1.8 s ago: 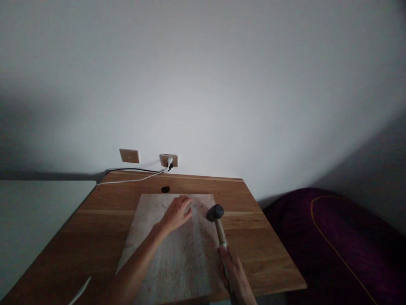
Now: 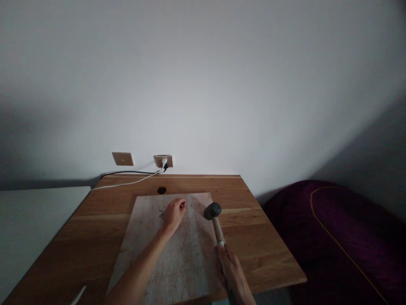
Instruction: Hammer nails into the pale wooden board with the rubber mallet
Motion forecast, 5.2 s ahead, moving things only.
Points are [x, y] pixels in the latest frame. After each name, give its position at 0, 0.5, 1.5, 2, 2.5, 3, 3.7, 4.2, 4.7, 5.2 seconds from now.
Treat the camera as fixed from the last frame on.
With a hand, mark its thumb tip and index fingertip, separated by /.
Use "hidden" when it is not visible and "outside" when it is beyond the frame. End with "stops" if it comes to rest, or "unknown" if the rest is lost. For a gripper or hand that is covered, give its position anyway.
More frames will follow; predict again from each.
rubber mallet with black head: [218, 232] [220, 233] [218, 234] [218, 233] [219, 235] [203, 217] [203, 226] [196, 225] [204, 236] [193, 226]
left hand: [184, 205]/[187, 203] [182, 205]/[186, 204] [185, 205]/[186, 206] [184, 206]/[186, 205] [184, 205]/[185, 207] [189, 208]/[183, 193] [183, 205]/[185, 206] [185, 207]/[184, 199] [182, 205]/[186, 204] [187, 209]/[184, 196]
right hand: [221, 242]/[218, 256] [221, 243]/[219, 257] [218, 243]/[217, 254] [219, 242]/[217, 251] [218, 243]/[217, 252] [201, 224]/[201, 230] [204, 234]/[202, 241] [194, 232]/[196, 243] [204, 244]/[204, 256] [191, 229]/[194, 238]

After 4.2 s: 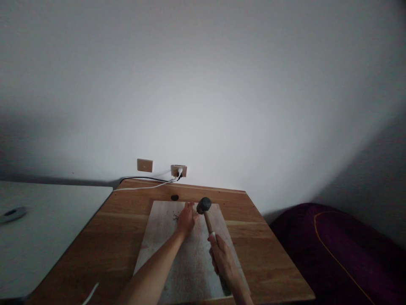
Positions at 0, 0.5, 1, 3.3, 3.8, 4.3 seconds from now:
rubber mallet with black head: [210, 228] [216, 239] [207, 229] [212, 227] [209, 223] [206, 220]
right hand: [209, 232]/[209, 245] [218, 246]/[216, 260] [206, 230]/[206, 241] [212, 232]/[208, 242] unknown

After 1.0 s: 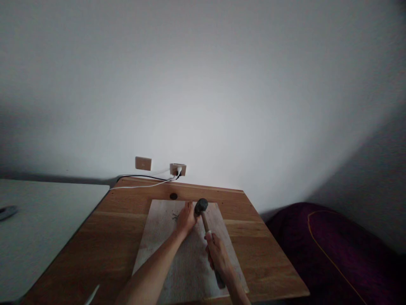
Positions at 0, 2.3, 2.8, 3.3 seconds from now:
rubber mallet with black head: [207, 228] [211, 226] [209, 223] [206, 219]
left hand: [197, 215]/[194, 203] [195, 213]/[194, 202] [194, 212]/[195, 212] [197, 214]/[194, 200]

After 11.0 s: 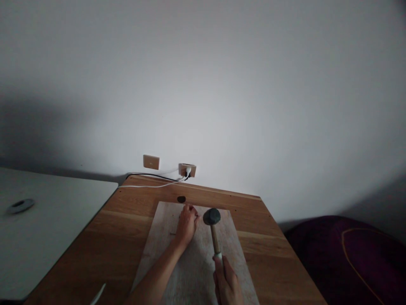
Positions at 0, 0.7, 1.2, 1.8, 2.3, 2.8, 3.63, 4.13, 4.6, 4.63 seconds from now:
rubber mallet with black head: [216, 241] [209, 234] [214, 239] [214, 233] [214, 229] [221, 241] [217, 235] [207, 237] [196, 253] [200, 254]
left hand: [197, 217]/[199, 216] [198, 219]/[198, 207] [196, 218]/[201, 214] [198, 218]/[199, 216] [201, 220]/[196, 202] [190, 221]/[197, 206] [193, 226]/[201, 210] [198, 222]/[203, 214] [183, 218]/[187, 213] [183, 218]/[187, 213]
right hand: [218, 258]/[212, 263] [209, 242]/[207, 252] [217, 251]/[214, 259] [215, 245]/[211, 253] [214, 241]/[210, 248] [220, 254]/[218, 265] [200, 249]/[204, 247] [195, 249]/[197, 251] [187, 270]/[188, 267] [189, 271]/[190, 266]

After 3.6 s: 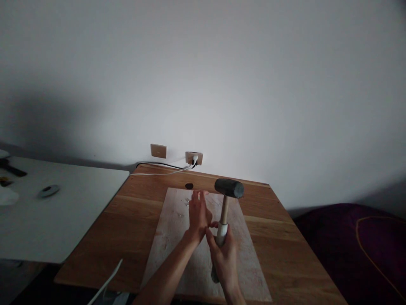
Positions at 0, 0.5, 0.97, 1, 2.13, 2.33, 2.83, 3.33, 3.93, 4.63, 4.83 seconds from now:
rubber mallet with black head: [224, 217] [214, 219] [204, 232] [207, 233] [225, 236] [228, 236] stops
bunch of small metal nails: hidden hidden hidden hidden [181, 209] [179, 214] [199, 227] stops
small metal nail: hidden hidden hidden hidden hidden hidden hidden hidden [196, 210] [196, 198] [197, 199]
left hand: [201, 210]/[208, 195] [205, 206]/[210, 199] [191, 202]/[194, 198] [191, 202]/[194, 198] [182, 211]/[186, 213] [182, 217]/[183, 218] [195, 230]/[203, 231] [194, 227]/[202, 227] [191, 213]/[197, 213] [197, 199]/[198, 201] [197, 200]/[198, 202]
right hand: [208, 229]/[211, 227] [203, 229]/[205, 231] [196, 246]/[196, 244] [198, 247]/[199, 243] unknown

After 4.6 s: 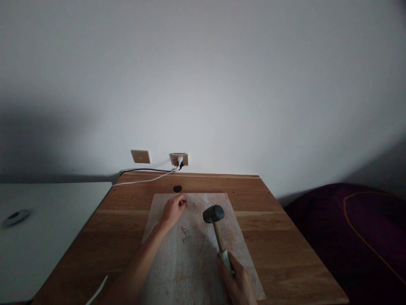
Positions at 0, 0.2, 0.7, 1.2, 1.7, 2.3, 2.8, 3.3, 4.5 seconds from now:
rubber mallet with black head: [219, 239] [219, 238] [219, 238] [219, 239] [219, 239] [219, 239] [218, 238] [199, 218] [206, 221]
right hand: [219, 258]/[216, 261] [218, 257]/[217, 259] [218, 258]/[217, 261] [218, 258]/[218, 258] [218, 258]/[217, 261] [218, 258]/[218, 262] [217, 257]/[218, 263] [199, 226]/[201, 236] [204, 234]/[206, 237]

